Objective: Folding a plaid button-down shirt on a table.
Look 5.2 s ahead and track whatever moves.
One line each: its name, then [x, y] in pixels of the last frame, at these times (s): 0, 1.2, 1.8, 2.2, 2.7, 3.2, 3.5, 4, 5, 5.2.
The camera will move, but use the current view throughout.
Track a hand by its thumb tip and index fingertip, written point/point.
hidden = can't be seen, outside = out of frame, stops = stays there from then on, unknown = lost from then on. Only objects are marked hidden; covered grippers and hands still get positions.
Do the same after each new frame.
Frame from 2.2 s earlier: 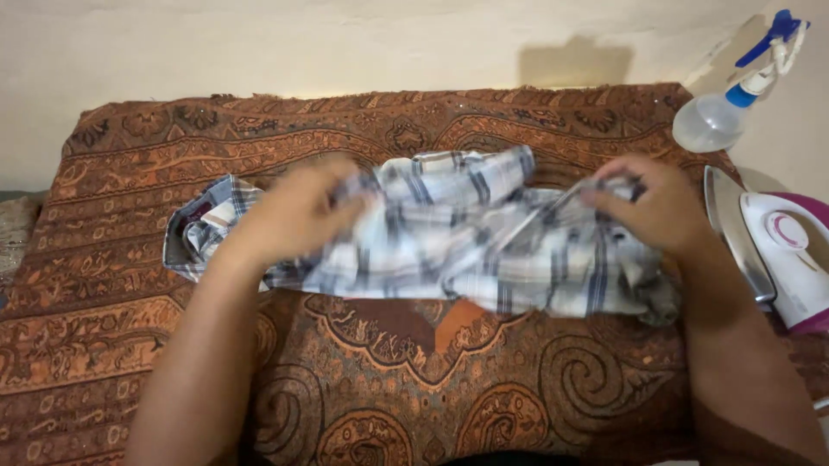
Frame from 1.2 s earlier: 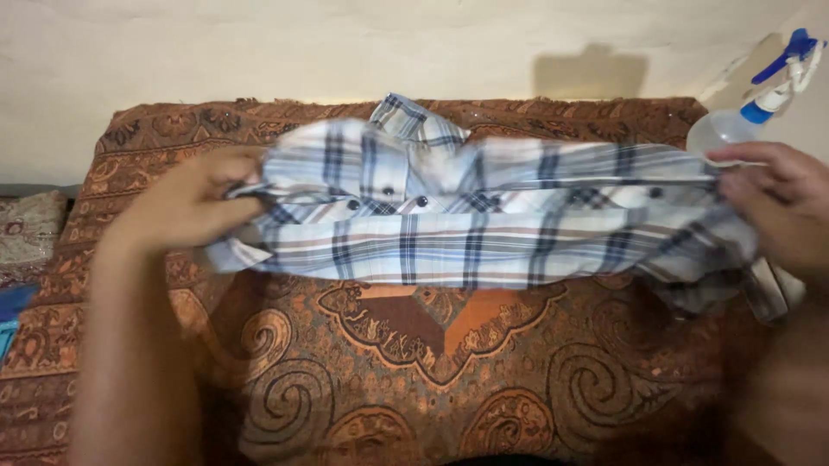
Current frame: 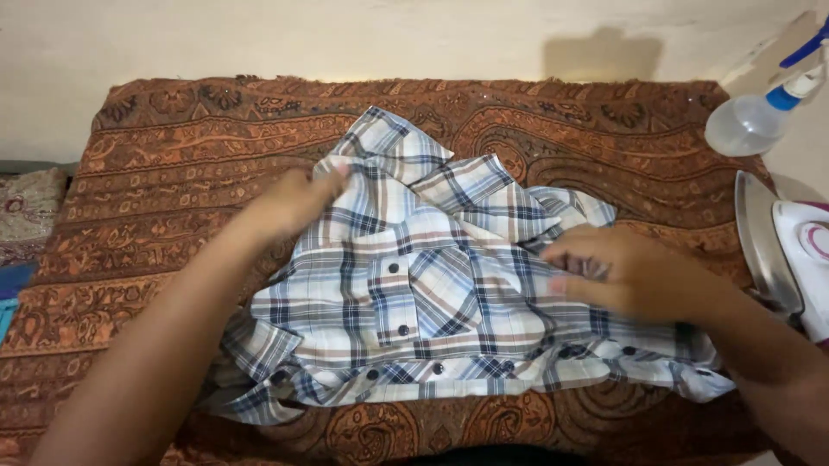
plaid button-down shirt: [447, 291] [422, 285] [445, 306] [456, 299] [440, 284] [440, 278] [441, 272] [441, 273] [430, 275] [434, 276]
left hand: [343, 163]/[324, 201] [293, 217]/[305, 230] [354, 233]/[358, 247] [358, 236]/[358, 239] [284, 119]/[263, 83] [289, 113]/[306, 163] [327, 74]/[336, 101] [314, 93]/[328, 120] [258, 128]/[266, 135] [258, 127]/[265, 146]
right hand: [558, 282]/[547, 267] [390, 77]/[417, 77] [472, 189]/[468, 184] [512, 263]/[506, 261] [451, 136]/[443, 133] [430, 189]/[430, 178] [403, 103]/[400, 117] [411, 114]/[415, 100] [430, 100]/[444, 112] [481, 128]/[501, 141]

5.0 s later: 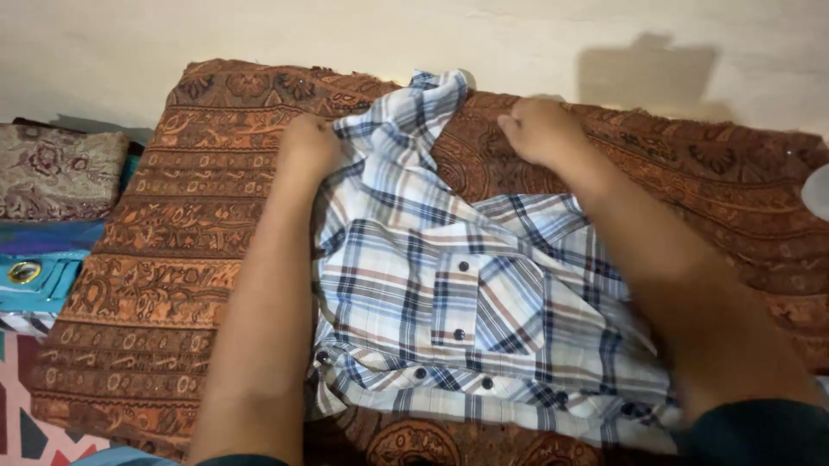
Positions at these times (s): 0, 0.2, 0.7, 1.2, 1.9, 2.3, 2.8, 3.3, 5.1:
plaid button-down shirt: [473, 298] [478, 299] [487, 297] [476, 287] [493, 305] [492, 302] [499, 289] [493, 297] [483, 246]
left hand: [330, 130]/[335, 137] [331, 129]/[333, 148] [300, 130]/[310, 143] [278, 163]/[283, 206] [301, 211]/[303, 206] [305, 213]/[313, 200] [300, 228]/[304, 217] [376, 203]/[377, 164] [237, 76]/[229, 72]
right hand: [504, 124]/[514, 137] [557, 162]/[573, 175] [721, 316]/[718, 321] [796, 239]/[801, 248] [742, 396]/[742, 393] [734, 360]/[713, 317] [754, 236]/[740, 221] [704, 278]/[711, 256] unknown

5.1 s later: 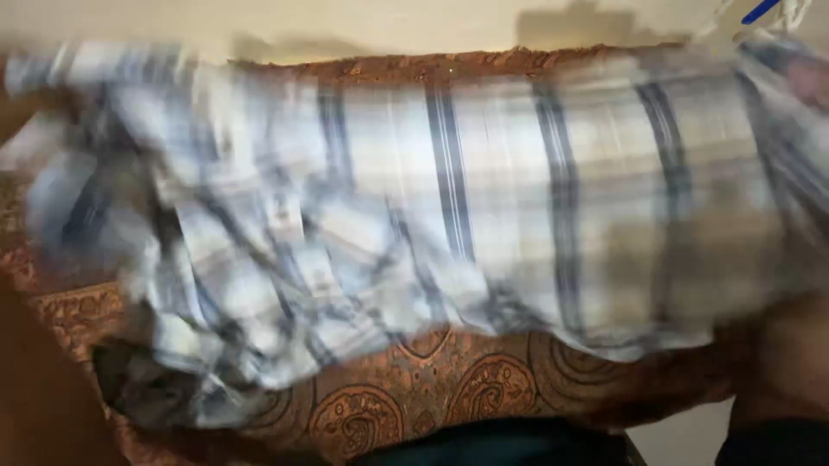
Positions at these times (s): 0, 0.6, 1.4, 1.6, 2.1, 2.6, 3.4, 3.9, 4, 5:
plaid button-down shirt: [402, 220] [382, 181] [377, 169] [372, 164] [381, 171] [391, 175] [395, 170] [400, 163] [380, 168] [371, 205]
left hand: [88, 103]/[79, 101] [110, 278]/[112, 330] [223, 257]/[209, 212] [226, 247]/[206, 200] [169, 272]/[138, 194] [133, 263]/[65, 266] [313, 255]/[282, 284] [317, 242]/[315, 257] [236, 224]/[251, 241] [233, 336]/[180, 287]

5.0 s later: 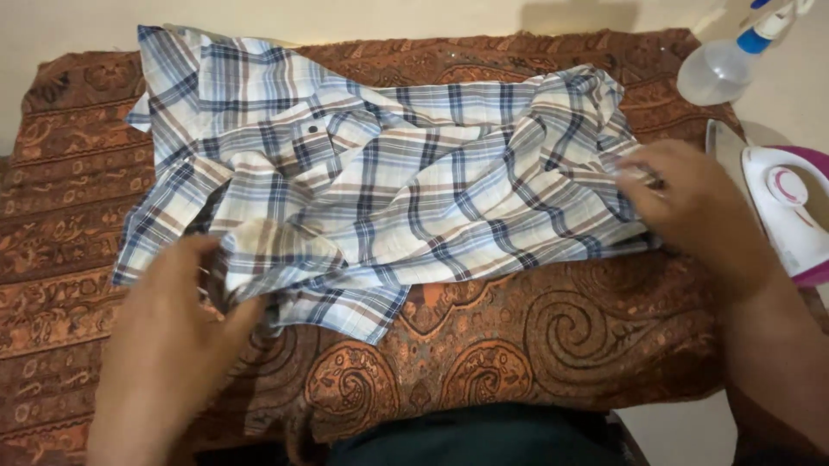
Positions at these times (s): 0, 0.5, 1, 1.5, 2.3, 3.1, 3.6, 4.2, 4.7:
plaid button-down shirt: [389, 194] [391, 192] [402, 239] [424, 235] [415, 228] [412, 206] [407, 206] [396, 199] [386, 190]
left hand: [253, 310]/[205, 260] [257, 277]/[265, 279] [208, 414]/[236, 358] [202, 149]/[143, 161] [169, 151]/[170, 157] [138, 19]/[141, 17] [167, 58]/[136, 54] [210, 300]/[198, 309] [183, 291]/[177, 313]
right hand: [630, 177]/[630, 168] [602, 153]/[605, 163] [734, 263]/[746, 234] [618, 109]/[627, 110] [635, 53]/[637, 51] outside [625, 27]/[654, 17] [644, 186]/[675, 203] [561, 266]/[521, 226]

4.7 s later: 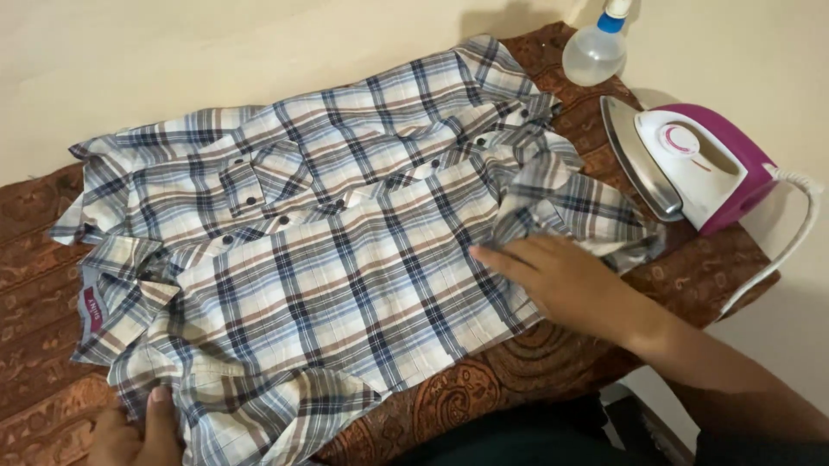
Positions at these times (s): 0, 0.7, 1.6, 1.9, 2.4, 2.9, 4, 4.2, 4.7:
plaid button-down shirt: [343, 239] [347, 247] [348, 264] [367, 255] [359, 243] [352, 259] [350, 256] [347, 258] [362, 259]
left hand: [158, 397]/[156, 422] [158, 408]/[161, 412] [6, 298]/[4, 290] [104, 211]/[62, 240] [55, 185]/[38, 193] [25, 205]/[18, 212] [127, 413]/[110, 440] [121, 417]/[108, 446] [291, 303]/[267, 251]
right hand: [523, 275]/[475, 247] [551, 171]/[567, 169] [555, 103]/[554, 102] [495, 68]/[514, 75] [510, 36]/[521, 35] [514, 94]/[532, 93] [578, 149]/[593, 122] [579, 144]/[592, 122] [536, 158]/[529, 148]

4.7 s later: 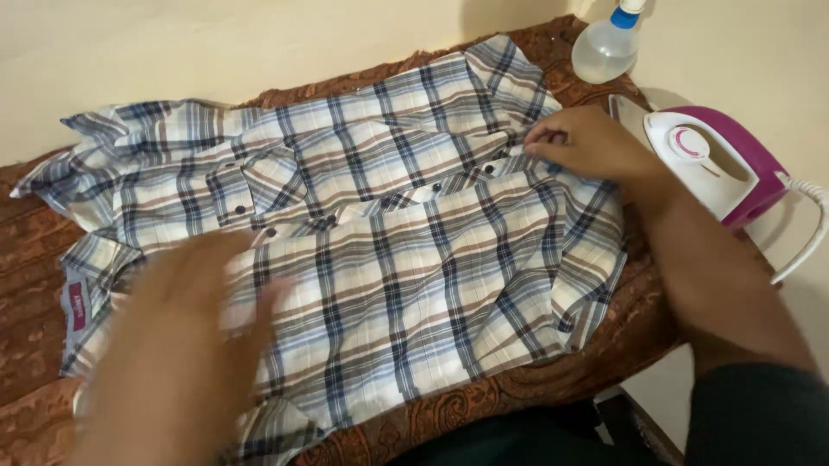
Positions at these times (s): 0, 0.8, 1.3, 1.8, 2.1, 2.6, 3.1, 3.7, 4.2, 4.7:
plaid button-down shirt: [356, 252] [325, 250] [325, 250] [321, 253] [327, 248] [327, 251] [333, 249] [369, 250] [362, 249] [352, 265]
left hand: [279, 299]/[255, 245] [523, 171]/[515, 161] [523, 160]/[521, 148] [517, 157]/[518, 154] [515, 157]/[520, 154] [524, 168]/[518, 155] [467, 140]/[462, 133] [75, 156]/[27, 194] [47, 160]/[34, 160] [78, 223]/outside
right hand: [535, 156]/[528, 145] [535, 155]/[532, 153] [536, 151]/[530, 155] [536, 160]/[530, 152] [540, 157]/[531, 152] [539, 156]/[532, 156] [557, 136]/[560, 112] [508, 57]/[526, 57] [497, 33]/[504, 32] [514, 110]/[533, 81]

